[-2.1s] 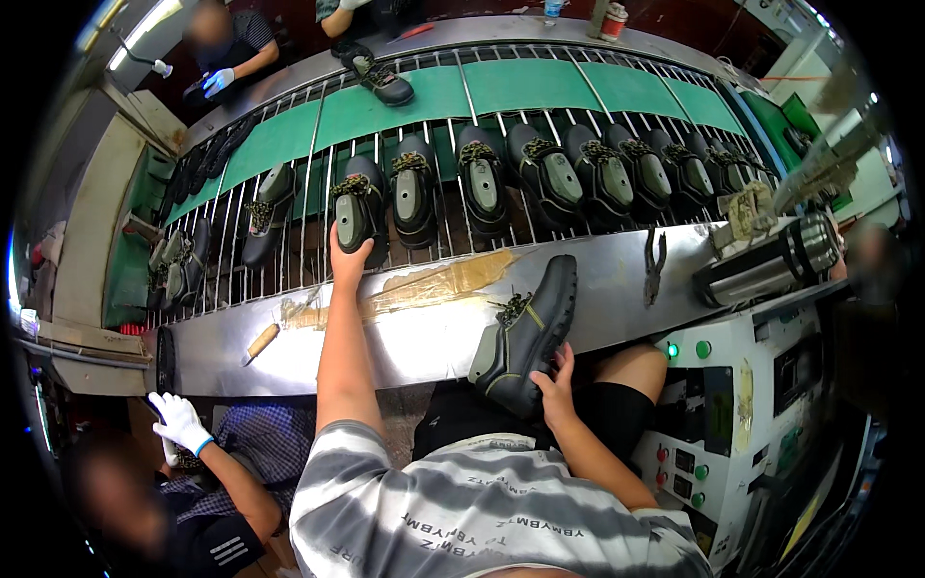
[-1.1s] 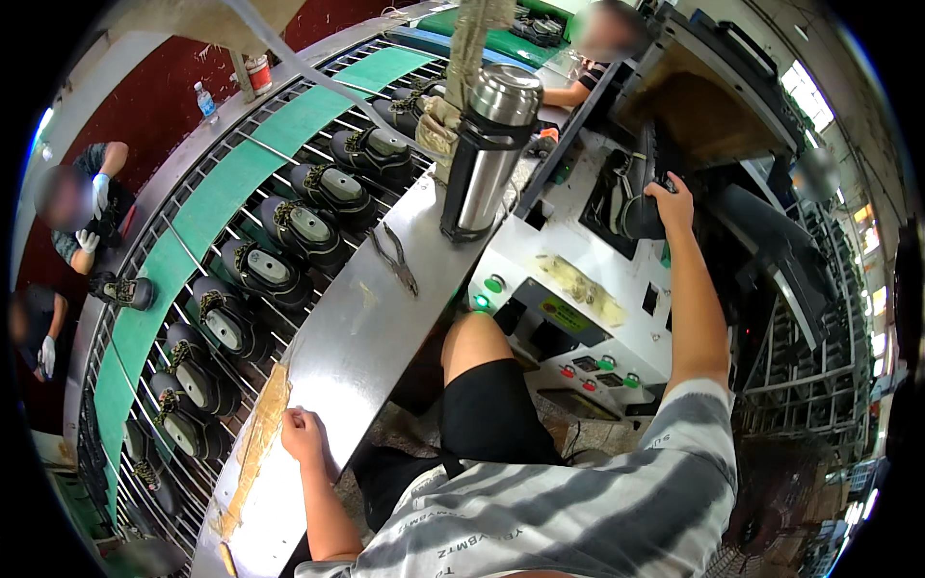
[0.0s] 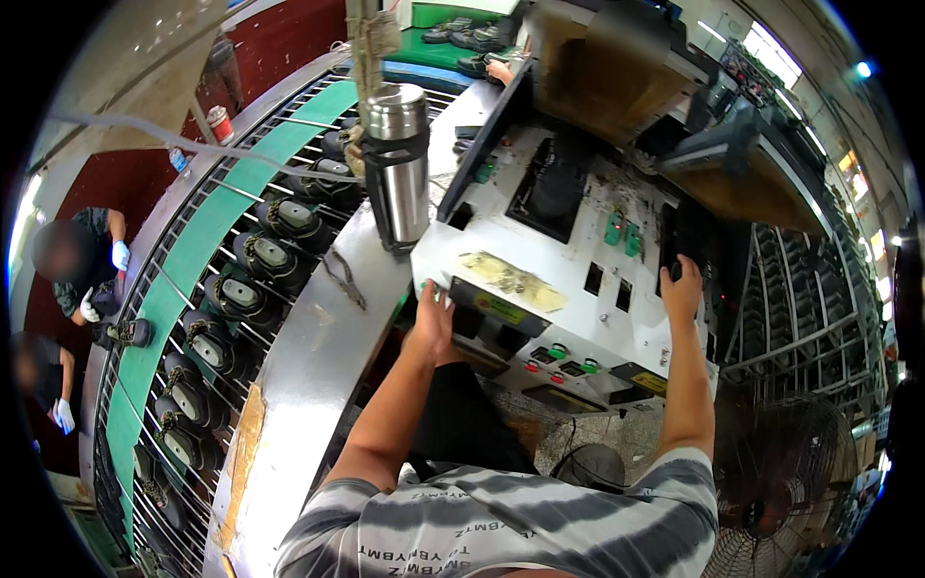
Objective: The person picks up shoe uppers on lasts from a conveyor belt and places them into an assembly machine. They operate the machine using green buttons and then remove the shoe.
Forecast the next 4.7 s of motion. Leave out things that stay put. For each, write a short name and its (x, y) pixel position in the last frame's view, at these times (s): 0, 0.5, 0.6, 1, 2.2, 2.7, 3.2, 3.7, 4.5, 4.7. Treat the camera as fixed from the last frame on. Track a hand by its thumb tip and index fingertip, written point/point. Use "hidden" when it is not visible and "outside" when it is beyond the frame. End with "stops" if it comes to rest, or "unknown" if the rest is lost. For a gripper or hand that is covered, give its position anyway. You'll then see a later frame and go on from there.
black shoe on green last: (685, 246) (696, 254) (697, 246) (705, 289) (172, 472) (171, 462) stops
left hand: (428, 287)/(434, 284) (346, 427)/(350, 428) (341, 440)/(345, 439) (368, 427)/(373, 422) (177, 483)/(165, 480) (206, 491)/(194, 498) (240, 495)/(232, 503) (240, 493)/(239, 497) (160, 373)/(160, 372) (151, 325)/(153, 328)
right hand: (665, 270)/(680, 256) (694, 238)/(727, 238) (684, 246)/(717, 247) (676, 302)/(702, 307) (525, 407)/(527, 408) (514, 404)/(521, 401) (498, 413)/(505, 411) (504, 413)/(512, 413) (418, 364)/(424, 365) (417, 364)/(427, 367)

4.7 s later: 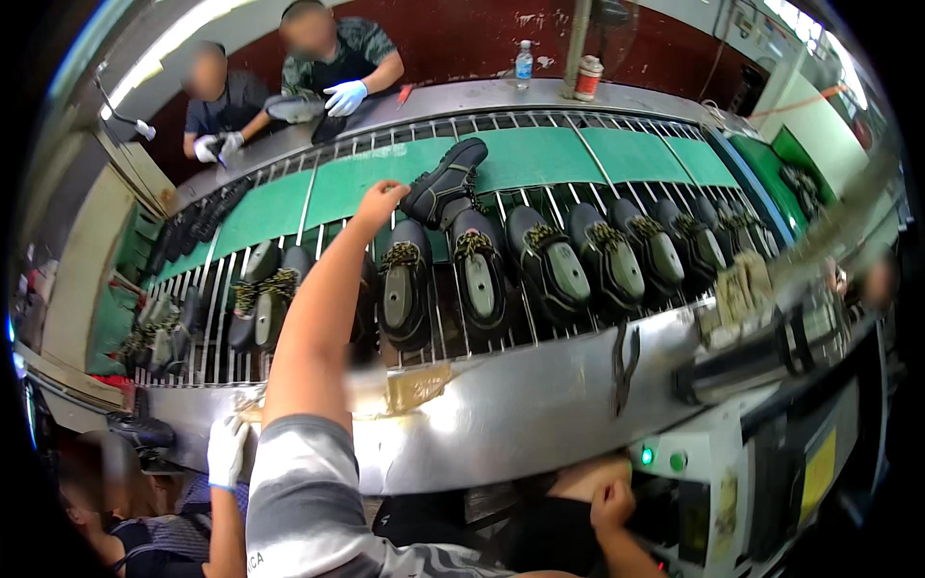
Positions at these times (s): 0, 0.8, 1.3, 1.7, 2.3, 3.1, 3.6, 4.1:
black shoe on green last: (445, 182) (442, 142) (478, 554) outside outside outside outside (782, 563)
left hand: (405, 188)/(400, 189) (424, 166)/(434, 140) (429, 531)/(493, 512) outside outside outside (608, 520)/(607, 517) (594, 498)/(592, 495)
right hand: (605, 483)/(608, 491) (615, 480)/(619, 489) (580, 531)/(581, 499) outside outside outside unknown

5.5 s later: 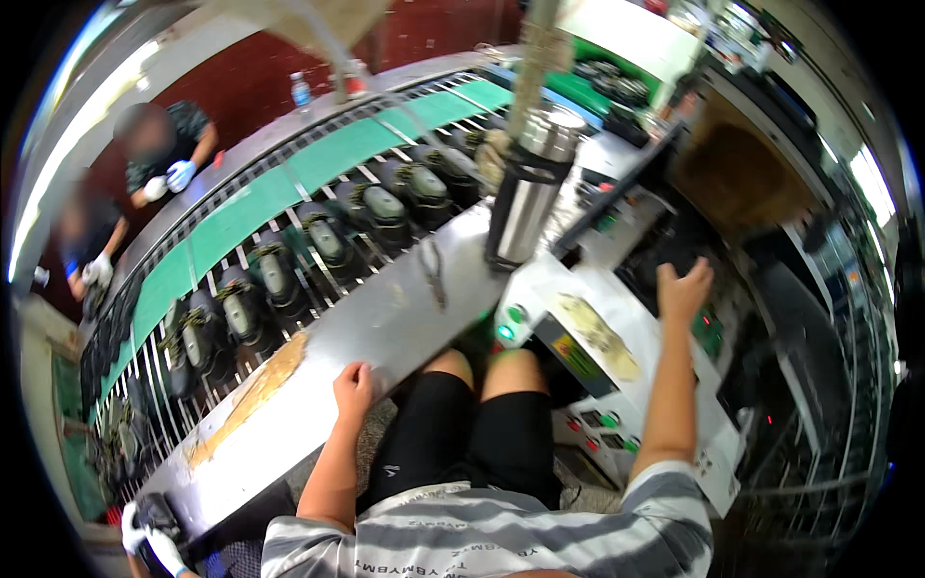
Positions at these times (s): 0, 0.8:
black shoe on green last: (676, 260) (698, 294)
left hand: (367, 369)/(367, 369) (340, 395)/(341, 393)
right hand: (666, 267)/(699, 263) (676, 290)/(697, 294)

